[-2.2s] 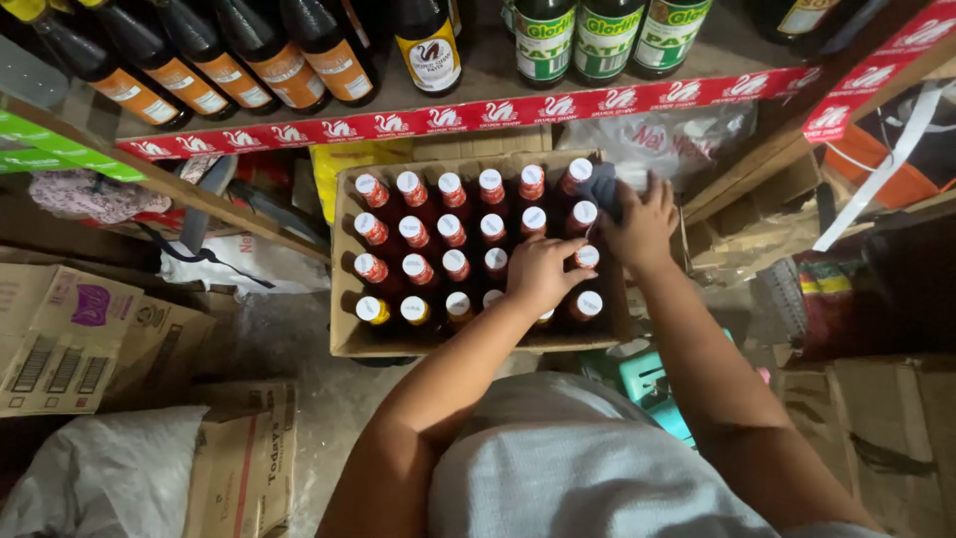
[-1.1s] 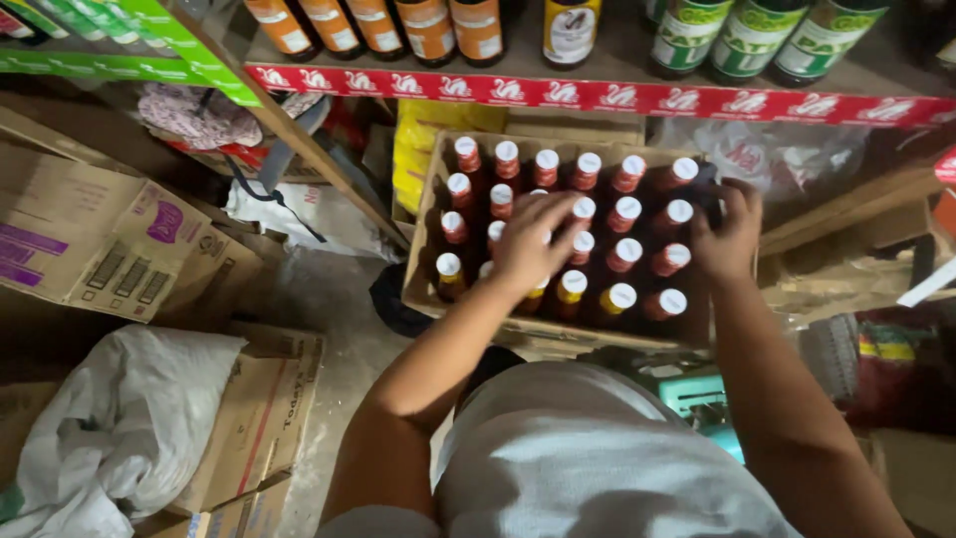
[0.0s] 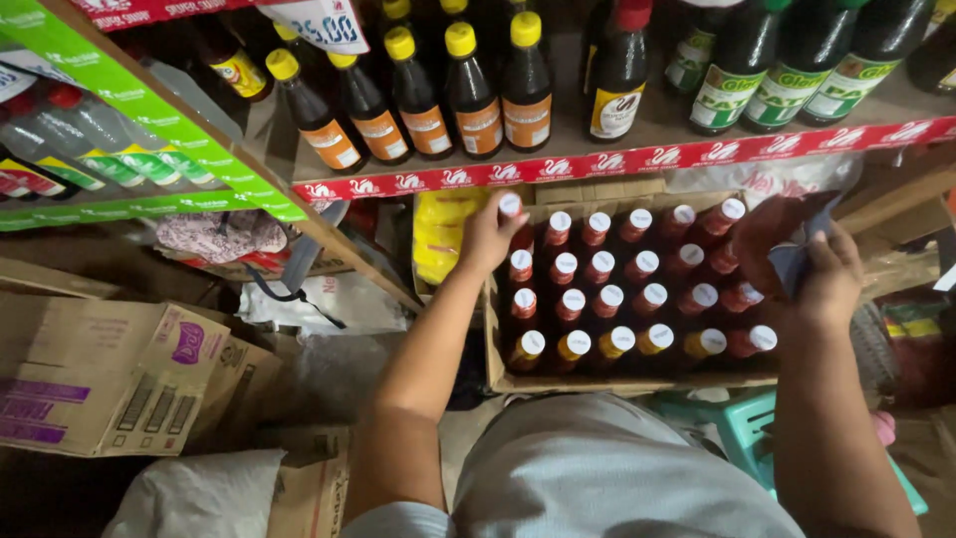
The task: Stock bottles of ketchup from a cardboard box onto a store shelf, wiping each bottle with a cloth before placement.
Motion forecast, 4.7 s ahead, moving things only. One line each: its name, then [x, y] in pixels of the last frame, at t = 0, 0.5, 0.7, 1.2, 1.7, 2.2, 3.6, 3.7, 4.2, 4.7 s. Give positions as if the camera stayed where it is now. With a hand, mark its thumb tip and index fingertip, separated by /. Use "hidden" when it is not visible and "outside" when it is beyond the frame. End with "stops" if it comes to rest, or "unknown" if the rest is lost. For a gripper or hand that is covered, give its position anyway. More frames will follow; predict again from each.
blue and orange cloth: [781, 242] [628, 202] [565, 216] [615, 256] [639, 287] [654, 268] [602, 246] [598, 256] [627, 259] [618, 243]
white-capped ketchup bottle: [512, 218] [542, 203] [543, 184] [557, 229] [584, 236] [596, 239] [574, 223] [560, 218] [552, 242] outside
left hand: [526, 217]/[512, 196] [547, 169]/[533, 135] [564, 180]/[555, 146] [527, 191]/[534, 153] [602, 218]/[556, 172] [647, 269]/[595, 218] [576, 273]/[559, 223] [564, 268]/[558, 225] [593, 269]/[544, 217] [700, 62]/outside
right hand: [818, 234]/[817, 215] [651, 209]/[660, 173] [560, 231]/[584, 174] [593, 242]/[589, 219] [631, 222]/[592, 215] [641, 227]/[607, 215] [584, 242]/[585, 218] [579, 264]/[585, 224] [632, 242]/[598, 234] [654, 222]/[635, 230]

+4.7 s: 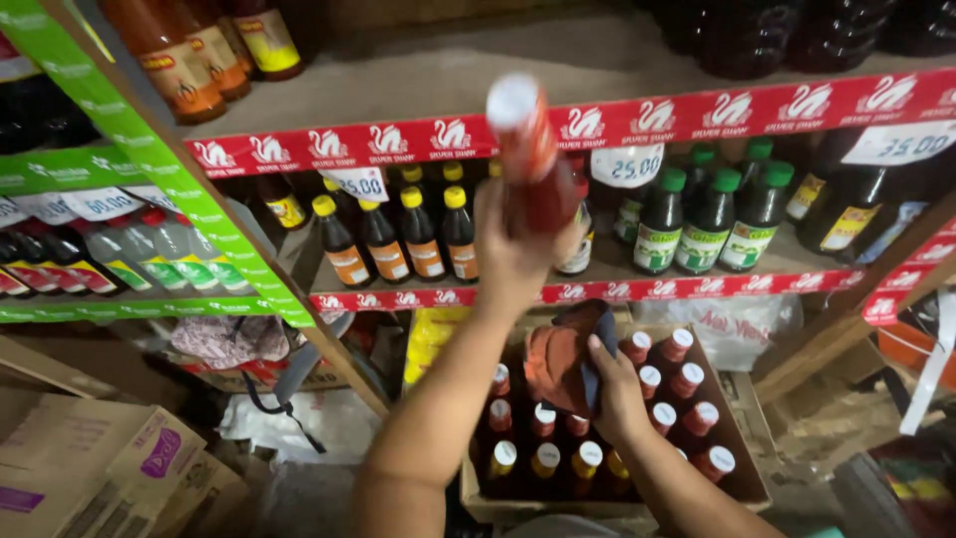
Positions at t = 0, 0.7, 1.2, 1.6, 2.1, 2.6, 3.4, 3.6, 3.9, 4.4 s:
blue and orange cloth: [568, 359] [590, 355] [606, 373] [605, 383] [593, 391] [534, 349] [556, 430] [559, 438] [605, 300] [571, 279]
white-capped ketchup bottle: [535, 172] outside hidden hidden hidden hidden hidden hidden hidden hidden
white-capped ketchup bottle: [499, 380] [499, 380] [499, 380] [501, 385] [504, 391] [508, 346] [543, 358] [558, 368] [561, 354] [557, 385]
left hand: [584, 227]/[522, 172] [623, 0]/outside unknown
right hand: [594, 341]/[581, 348] [611, 346]/[605, 354] [625, 364]/[617, 351] [630, 367]/[602, 357] [614, 373]/[592, 366] [543, 348]/[541, 328] [570, 361]/[546, 359] [575, 367]/[564, 366] [643, 289]/[607, 277] [549, 321]/[543, 302]

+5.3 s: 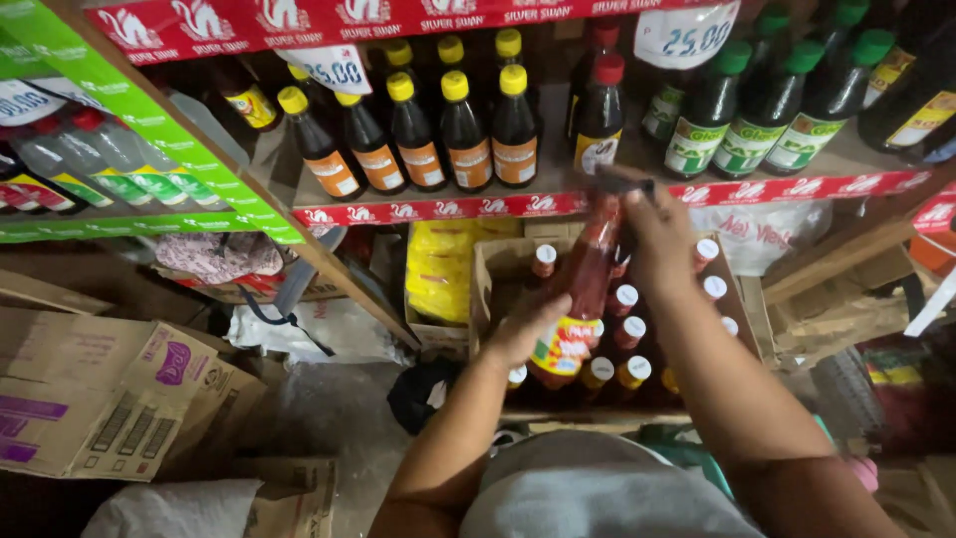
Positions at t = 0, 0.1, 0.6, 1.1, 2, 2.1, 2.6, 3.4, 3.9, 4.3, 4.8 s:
blue and orange cloth: [620, 184] [591, 206] [597, 328] [681, 148] outside outside outside [600, 263] [647, 268] [672, 278] [675, 282]
white-capped ketchup bottle: [581, 291] [578, 297] [506, 214] outside outside outside outside hidden hidden hidden hidden
left hand: [560, 296]/[584, 289] [566, 308]/[589, 299] [524, 253]/[521, 214] outside outside outside outside [572, 251]/[570, 237] [547, 279]/[536, 262] [556, 287]/[542, 255] [565, 276]/[550, 262]
right hand: [639, 192]/[625, 169] [628, 193]/[607, 184] [554, 296]/[553, 217] [641, 76]/outside outside outside outside [646, 223]/[609, 227] [681, 257]/[653, 242] [708, 266]/[677, 247] [709, 276]/[681, 258]

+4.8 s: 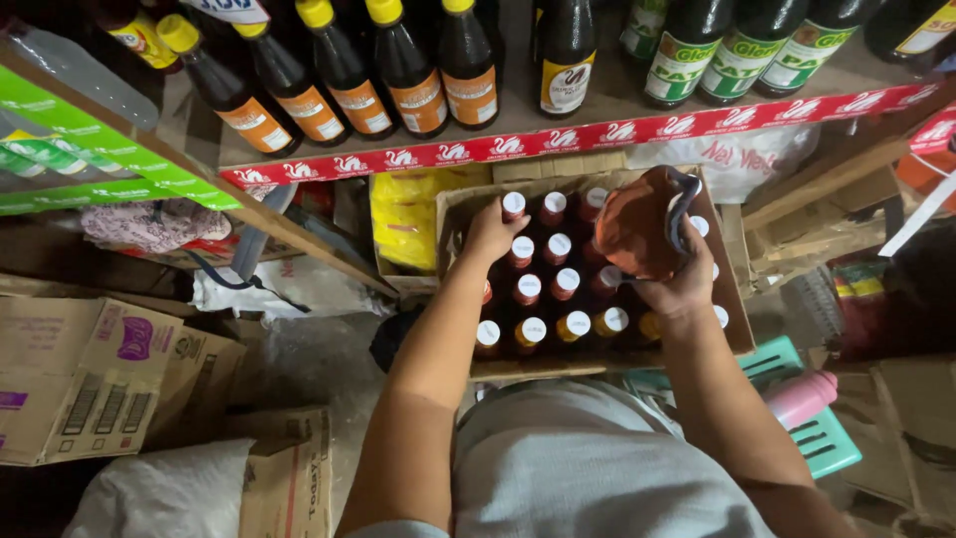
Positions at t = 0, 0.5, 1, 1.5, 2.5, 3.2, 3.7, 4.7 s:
blue and orange cloth: [645, 221] [614, 184] [591, 147] [583, 211] [560, 279] [513, 182] [517, 251] [517, 159]
white-capped ketchup bottle: [512, 209] [547, 211] [564, 263] [532, 388] [549, 266] [525, 241] [475, 192] [528, 263]
left hand: [530, 217]/[515, 201] [562, 201]/[547, 165] [569, 221]/[559, 186] [553, 208]/[535, 177] [584, 264]/[554, 209] [464, 207]/[526, 178] [467, 186]/[504, 173] [502, 209]/[524, 187]
right hand: [682, 213]/[652, 193] [639, 186]/[614, 171] [600, 164]/[590, 153] [577, 211]/[563, 176] [569, 220]/[554, 220] [501, 244]/[497, 175] [512, 299]/[505, 244] [531, 228]/[524, 174]

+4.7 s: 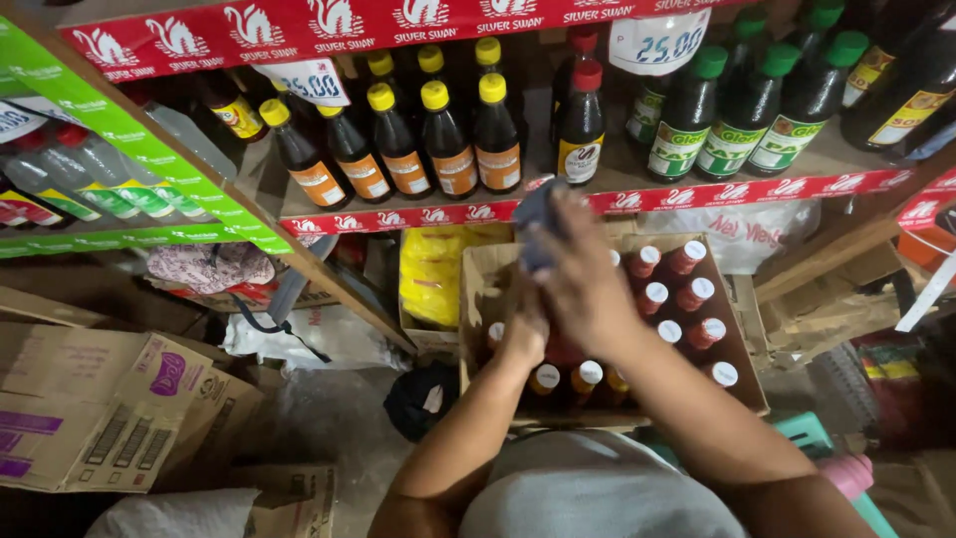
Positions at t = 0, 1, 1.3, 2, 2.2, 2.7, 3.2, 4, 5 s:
blue and orange cloth: [541, 221] [663, 280] [685, 32] outside outside [695, 243] [644, 294] [770, 284] [698, 272]
white-capped ketchup bottle: [550, 291] [610, 95] outside outside outside hidden hidden hidden hidden
white-capped ketchup bottle: [687, 257] [687, 257] [687, 257] [687, 257] [687, 257] [687, 257] [687, 257] [687, 257] [696, 291]
left hand: [525, 267]/[544, 250] [605, 111]/[638, 49] outside outside outside [570, 282]/[564, 251] [536, 325]/[535, 287] [527, 327]/[538, 305] [607, 327]/[602, 283]
right hand: [551, 278]/[546, 233] [601, 216]/[611, 111] outside outside outside [752, 225]/[734, 219] [688, 288]/[666, 275] [814, 286]/[798, 255] [697, 276]/[699, 250]

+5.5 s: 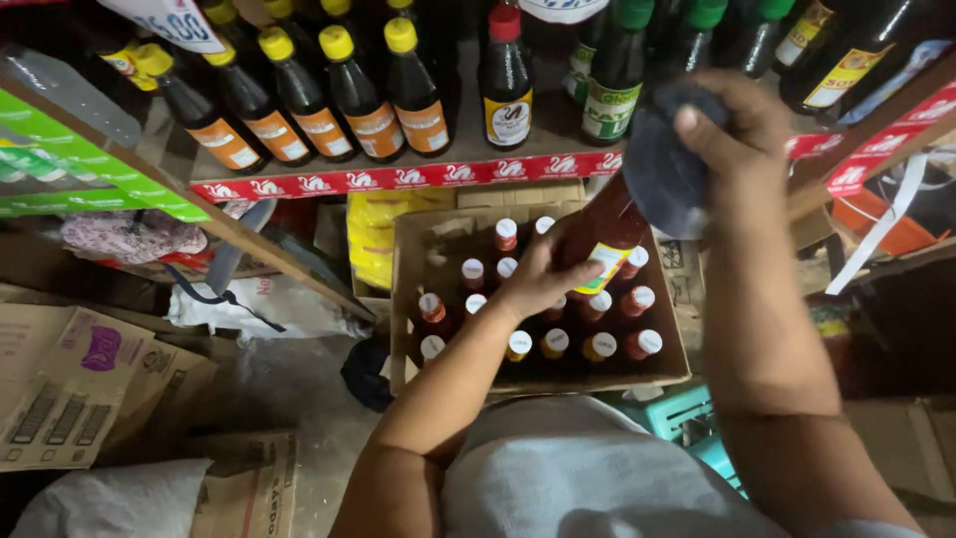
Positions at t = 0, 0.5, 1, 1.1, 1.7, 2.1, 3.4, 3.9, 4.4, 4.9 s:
blue and orange cloth: [672, 157] [566, 187] [496, 251] [495, 257] [515, 300] [508, 292] [480, 279] [524, 262] [545, 285] [545, 285]
white-capped ketchup bottle: [612, 236] [562, 229] [479, 175] [468, 173] [485, 243] [448, 250] [400, 253] [401, 251] [423, 170] outside
left hand: [599, 274]/[598, 217] [542, 246]/[549, 208] [482, 224]/[481, 194] [478, 231]/[464, 194] [528, 280]/[489, 194] [489, 246]/[487, 236] [393, 233]/[374, 228] [369, 219]/[358, 216] [451, 175]/[419, 115] outside
right hand: [665, 133]/[666, 110] [592, 168]/[611, 127] [518, 247]/[532, 203] [518, 249]/[523, 210] [529, 236]/[507, 235] [524, 240]/[517, 232] [510, 244]/[497, 247] [531, 266]/[537, 227] [474, 211]/[512, 156] outside

